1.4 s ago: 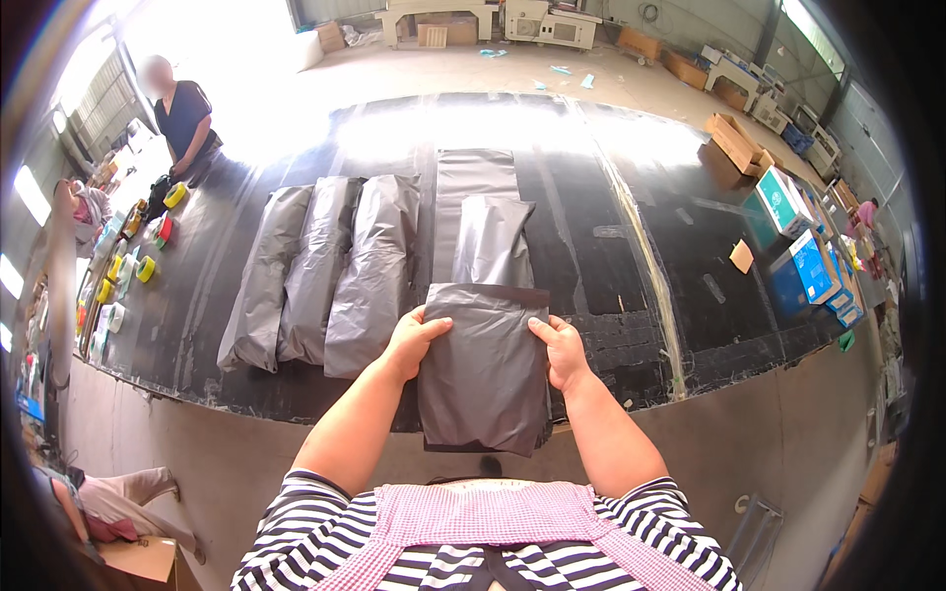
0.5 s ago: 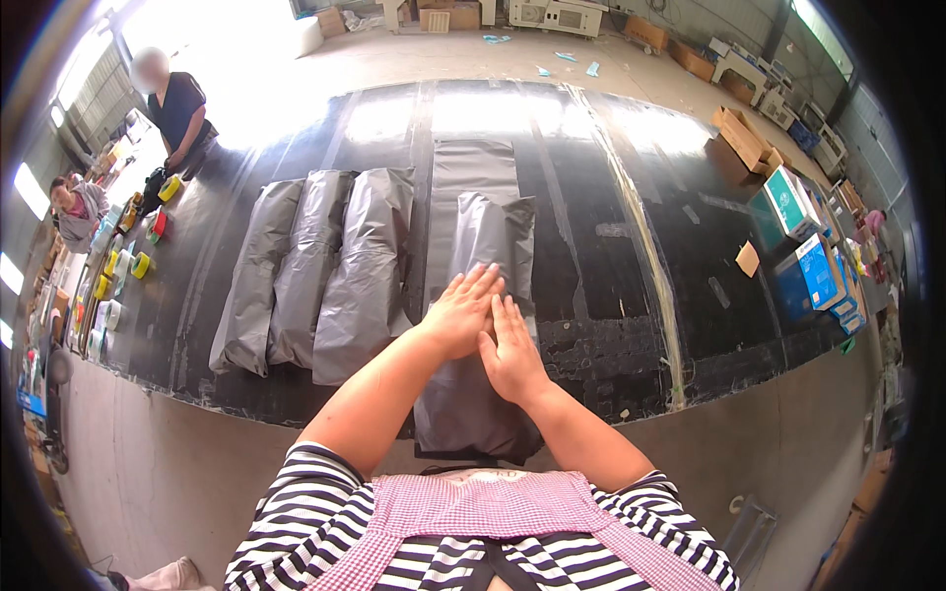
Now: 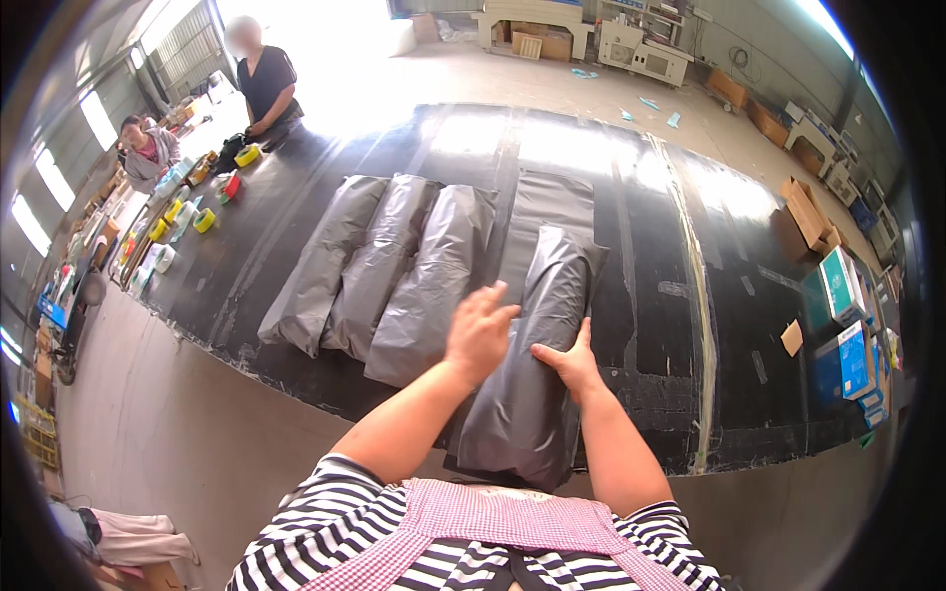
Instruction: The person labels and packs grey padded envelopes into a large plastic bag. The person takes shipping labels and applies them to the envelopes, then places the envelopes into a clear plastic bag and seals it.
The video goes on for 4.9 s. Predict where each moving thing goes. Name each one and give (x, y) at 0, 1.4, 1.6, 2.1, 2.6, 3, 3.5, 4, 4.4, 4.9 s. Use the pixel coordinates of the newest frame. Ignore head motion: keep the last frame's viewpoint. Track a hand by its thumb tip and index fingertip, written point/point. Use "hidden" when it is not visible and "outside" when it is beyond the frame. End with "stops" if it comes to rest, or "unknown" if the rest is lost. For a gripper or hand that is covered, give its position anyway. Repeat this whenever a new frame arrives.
grey plastic-wrapped parcel: (538, 343) (468, 300) (468, 300) (468, 300) (468, 300) (479, 289) (504, 298) (487, 297) stops
grey plastic-wrapped parcel: (436, 284) (415, 276) (418, 275) (417, 272) (410, 278) (421, 269) (421, 290) (414, 278) stops
stack of flat grey mailer bags: (544, 214) (581, 336) (571, 263) (588, 256) (664, 279) stops
left hand: (507, 325)/(512, 307) (405, 339)/(421, 294) (410, 343)/(421, 295) (411, 343)/(420, 295) (412, 343)/(423, 296) (426, 334)/(434, 294) (342, 295)/(333, 248) (315, 315)/(310, 274) (312, 328)/(311, 291) (432, 356)/(437, 324)
right hand: (534, 349)/(590, 322) (616, 355)/(595, 351) (634, 268)/(608, 265) (603, 322)/(603, 316) (591, 335)/(595, 303) (464, 314)/(515, 262) (486, 339)/(531, 280) (482, 361)/(517, 310) (453, 381)/(481, 335) (573, 531)/(595, 502)

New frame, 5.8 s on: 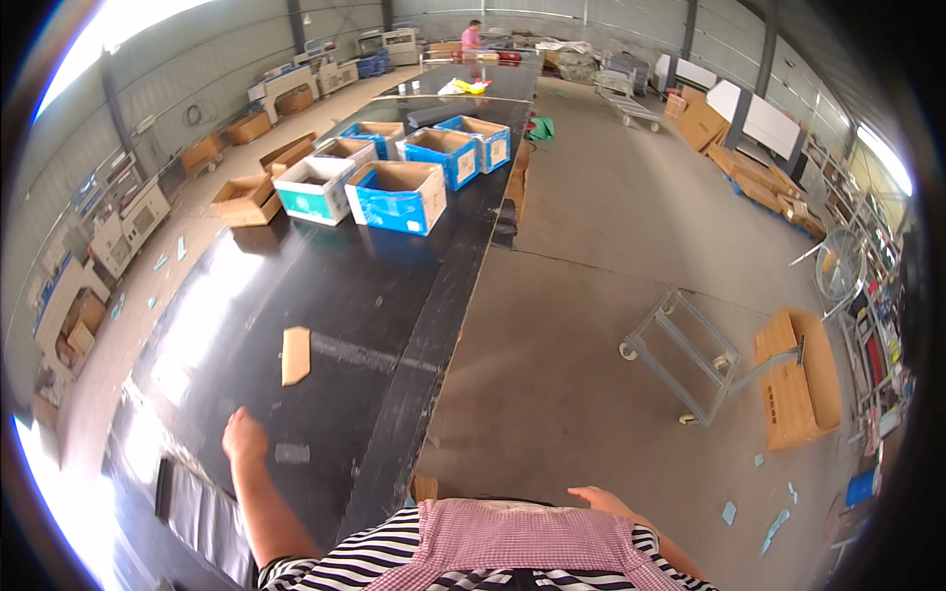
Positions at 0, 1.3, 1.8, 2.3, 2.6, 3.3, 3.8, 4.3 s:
loose roll of white labels on blue backing: hidden (439, 180) (435, 171) (449, 166) (484, 222) (539, 450) outside outside
left hand: (248, 424)/(249, 419) (433, 170)/(422, 174) (438, 164)/(423, 163) (446, 171)/(440, 176) (481, 248)/(466, 235) (552, 475)/(529, 496) outside outside
right hand: (570, 516)/(570, 490) (620, 306)/(624, 305) (589, 236)/(586, 233) (508, 147)/(500, 135) (497, 217)/(481, 202) (562, 469)/(521, 503) outside outside

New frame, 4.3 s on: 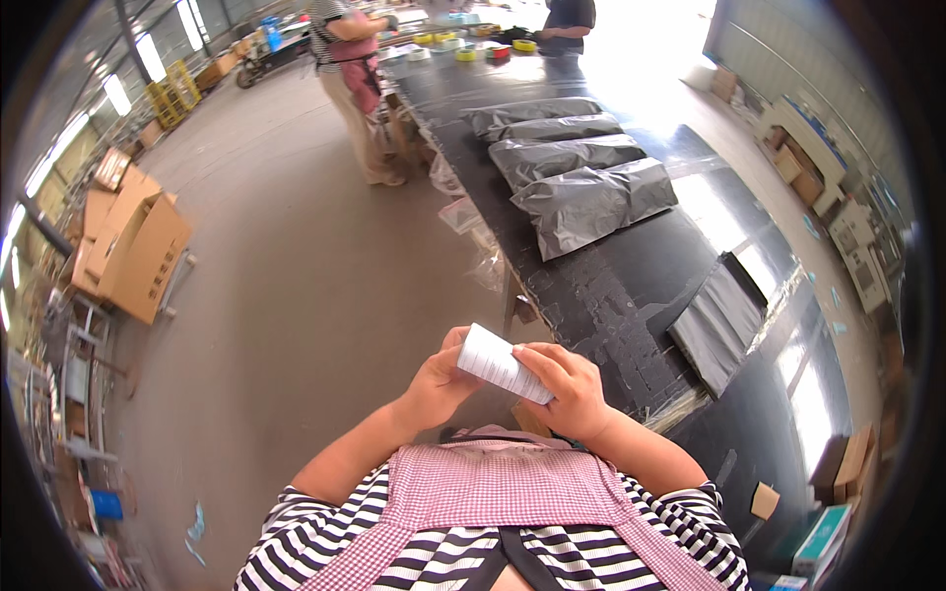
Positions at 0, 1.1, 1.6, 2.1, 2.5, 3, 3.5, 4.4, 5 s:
loose roll of white labels on blue backing: (503, 363) (523, 191) (525, 171) (524, 162) (518, 155) (514, 154) (523, 170) (576, 515) outside
left hand: (484, 382)/(493, 342) (508, 216)/(522, 198) (503, 186)/(522, 177) (502, 180)/(516, 170) (497, 173)/(510, 161) (495, 174)/(508, 162) (500, 189)/(516, 184) (549, 501)/(561, 505) outside
right hand: (525, 394)/(518, 350) (530, 215)/(522, 196) (515, 184)/(515, 168) (508, 171)/(511, 157) (503, 166)/(505, 153) (501, 167)/(502, 150) (501, 180)/(512, 161) (531, 528)/(562, 533) outside

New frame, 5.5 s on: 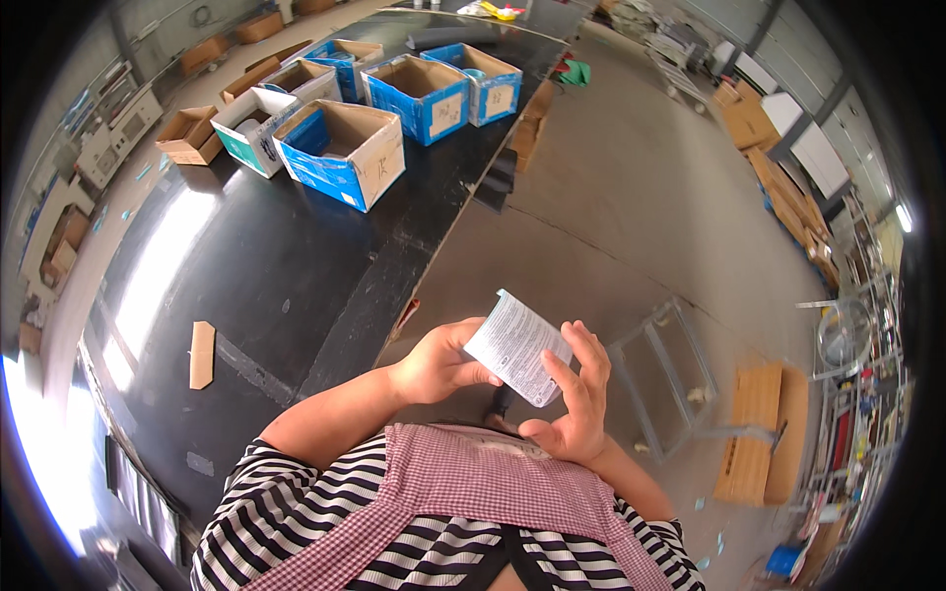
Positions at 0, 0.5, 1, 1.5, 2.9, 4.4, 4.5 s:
loose roll of white labels on blue backing: (517, 347) (504, 279) (530, 139) (540, 68) (482, 106) (434, 144) (434, 144)
slim roll of white labels on blue backing: hidden (406, 113) (406, 113) (406, 113) (406, 113) (399, 152) (400, 144)
left hand: (500, 384)/(511, 350) (530, 253)/(507, 239) (485, 130)/(482, 105) (468, 86)/(469, 82) (486, 69)/(468, 60) (406, 131)/(394, 133) (406, 124)/(395, 126)
right hand: (519, 416)/(547, 352) (538, 244)/(521, 209) (525, 109)/(524, 97) (538, 45)/(532, 44) (508, 48)/(495, 50) (512, 66)/(503, 61) (513, 65)/(505, 60)

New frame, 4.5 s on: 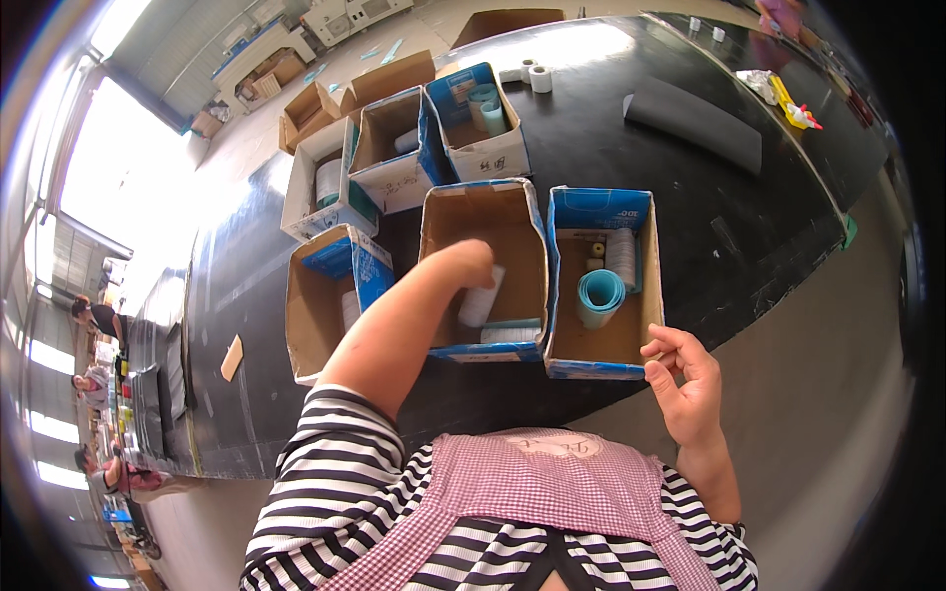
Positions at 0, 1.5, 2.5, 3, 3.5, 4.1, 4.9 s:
slim roll of white labels on blue backing: (480, 297) (553, 347) (276, 521) (239, 551) (238, 546) (176, 483) (171, 430)
white shipping label: hidden hidden hidden hidden (196, 516) (163, 417) (133, 392)
left hand: (490, 285)/(486, 270) (533, 372)/(536, 333) (274, 537)/(261, 517) (236, 556)/(233, 550) (234, 557)/(236, 555) (172, 497)/(170, 491) (165, 438)/(165, 431)
right hand: (648, 362)/(654, 331) (562, 386)/(574, 329) (280, 540)/(255, 527) (230, 548)/(224, 546) (197, 500)/(206, 508) (166, 408)/(170, 404) (142, 395)/(141, 387)

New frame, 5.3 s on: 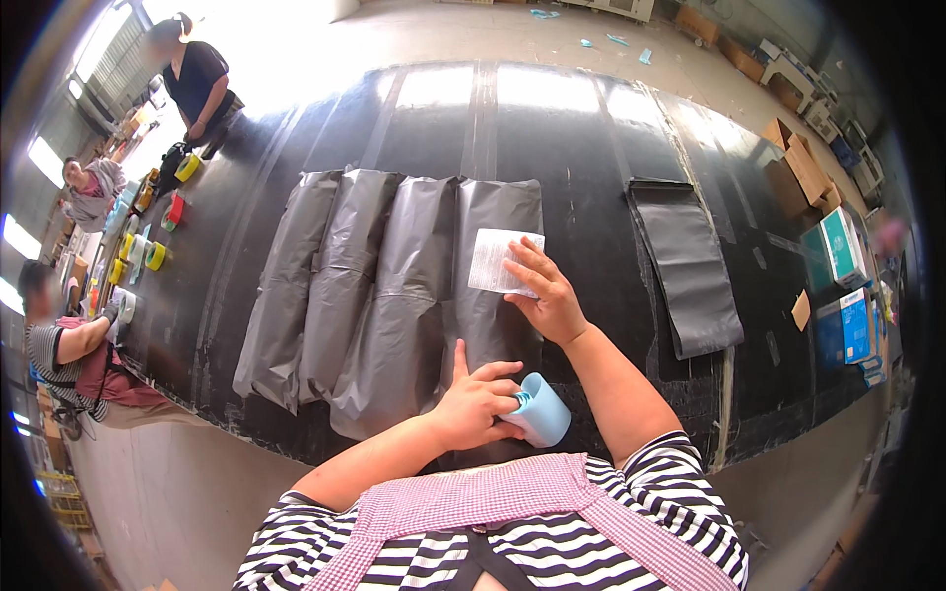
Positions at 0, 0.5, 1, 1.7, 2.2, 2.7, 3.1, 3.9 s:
slim roll of white labels on blue backing: (537, 411) (539, 411) (539, 411) (545, 400) (461, 374) (378, 370) (403, 364) (455, 399)
white shipping label: hidden hidden hidden hidden hidden hidden (429, 281) (406, 244)
left hand: (513, 432)/(510, 413) (516, 435)/(510, 418) (517, 432)/(508, 414) (523, 425)/(520, 402) (434, 388)/(447, 370) (380, 389)/(387, 375) (384, 385)/(388, 372) (412, 412)/(423, 404)
right hand: (508, 296)/(506, 264) (508, 298)/(495, 277) (486, 302)/(483, 273) (523, 268)/(517, 240) (468, 403)/(464, 367) (399, 393)/(393, 367) (450, 247)/(458, 265) (417, 272)/(415, 245)

